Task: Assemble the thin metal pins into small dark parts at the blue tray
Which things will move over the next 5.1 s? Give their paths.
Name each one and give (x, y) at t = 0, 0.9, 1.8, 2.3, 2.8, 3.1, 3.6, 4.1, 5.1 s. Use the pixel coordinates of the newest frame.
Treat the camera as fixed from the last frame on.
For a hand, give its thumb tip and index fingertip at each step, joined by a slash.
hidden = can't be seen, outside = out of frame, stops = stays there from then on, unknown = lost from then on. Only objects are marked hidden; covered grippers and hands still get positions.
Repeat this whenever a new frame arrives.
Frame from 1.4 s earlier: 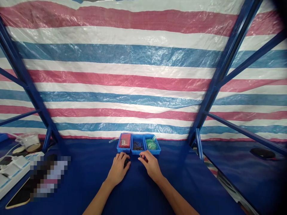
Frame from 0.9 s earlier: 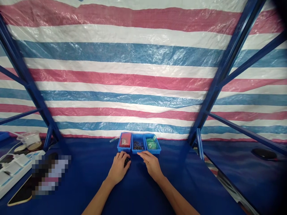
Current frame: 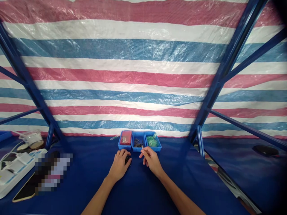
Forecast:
bunch of dark metal pins: (128, 158) (127, 159) (128, 161) (128, 162) (129, 163) (130, 163) (130, 164) (127, 163) (123, 159)
thin metal pin: hidden hidden (135, 159) (139, 158) (139, 156) (139, 153) stops
left hand: (130, 158)/(131, 156) (130, 159)/(131, 156) (132, 161)/(135, 159) (132, 161)/(135, 158) (135, 164)/(136, 159) (135, 163)/(138, 159) (136, 165)/(139, 162) (131, 160)/(135, 159) (125, 156)/(126, 157)
right hand: (141, 150)/(141, 153) (141, 150)/(140, 150) (138, 158)/(137, 159) (140, 153)/(140, 155) stops

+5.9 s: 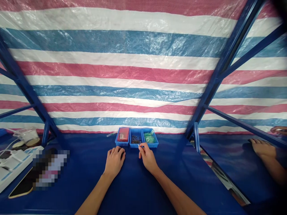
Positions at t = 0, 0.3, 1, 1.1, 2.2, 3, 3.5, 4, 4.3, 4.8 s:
left hand: (123, 152)/(125, 152) (123, 154)/(124, 154) (123, 160)/(124, 155) (124, 159)/(124, 155) (126, 155)/(127, 156) stops

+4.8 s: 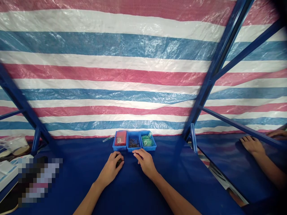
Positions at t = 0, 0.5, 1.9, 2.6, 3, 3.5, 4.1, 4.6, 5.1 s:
thin metal pin: hidden hidden hidden hidden hidden hidden (129, 160) (132, 155) (135, 151)
left hand: (124, 161)/(124, 161) (124, 161)/(124, 162) (124, 161)/(124, 161) (123, 162)/(124, 161) (123, 161)/(124, 158) (125, 162)/(127, 162) (127, 168)/(127, 160) (126, 165)/(128, 160) (126, 166)/(128, 162)
right hand: (136, 153)/(132, 153) (136, 153)/(132, 152) (137, 150)/(135, 153) (135, 150)/(134, 152) (128, 166)/(126, 162) (130, 161)/(130, 164) (132, 159)/(131, 161) (133, 156)/(136, 159) (135, 152)/(134, 152)

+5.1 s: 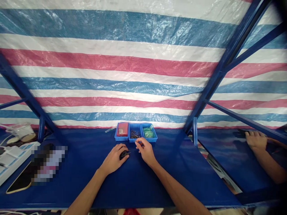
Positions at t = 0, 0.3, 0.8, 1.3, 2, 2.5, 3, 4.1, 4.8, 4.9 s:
thin metal pin: (136, 142) (136, 143) (136, 143) (137, 139) (136, 140) (138, 141) (137, 141) (137, 138) stops
right hand: (136, 143)/(135, 143) (136, 142)/(136, 144) (136, 142)/(137, 144) (138, 140)/(136, 141) (139, 140)/(136, 141) (138, 141)/(137, 142) (136, 142)/(138, 144) (140, 139)/(139, 141) stops

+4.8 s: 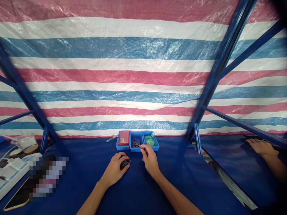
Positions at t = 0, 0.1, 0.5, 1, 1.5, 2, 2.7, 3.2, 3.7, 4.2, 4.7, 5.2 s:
thin metal pin: (139, 145) (139, 146) (140, 148) (139, 149) (136, 153) (136, 149) (137, 149) (138, 152) (137, 152) (136, 155) stops
right hand: (143, 148)/(140, 148) (143, 148)/(140, 149) (141, 150)/(140, 152) (140, 150)/(137, 151) (138, 152)/(137, 155) (139, 151)/(136, 152) (141, 151)/(137, 150) (140, 152)/(139, 152) (139, 153)/(137, 154) stops

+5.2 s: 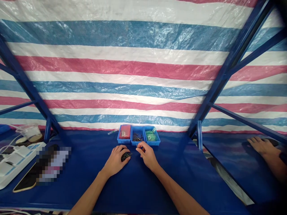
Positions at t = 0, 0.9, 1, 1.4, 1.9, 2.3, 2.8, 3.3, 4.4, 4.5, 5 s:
thin metal pin: (137, 148) (141, 141) (143, 140) (142, 140) (141, 141) (142, 141) (140, 144) hidden hidden hidden hidden
right hand: (138, 148)/(138, 149) (142, 142)/(143, 149) (143, 141)/(144, 149) (142, 142)/(141, 145) (141, 142)/(142, 148) (143, 141)/(143, 148) (140, 143)/(141, 147) (141, 142)/(139, 140) (135, 153)/(134, 155) (136, 152)/(135, 155) (137, 150)/(136, 152)

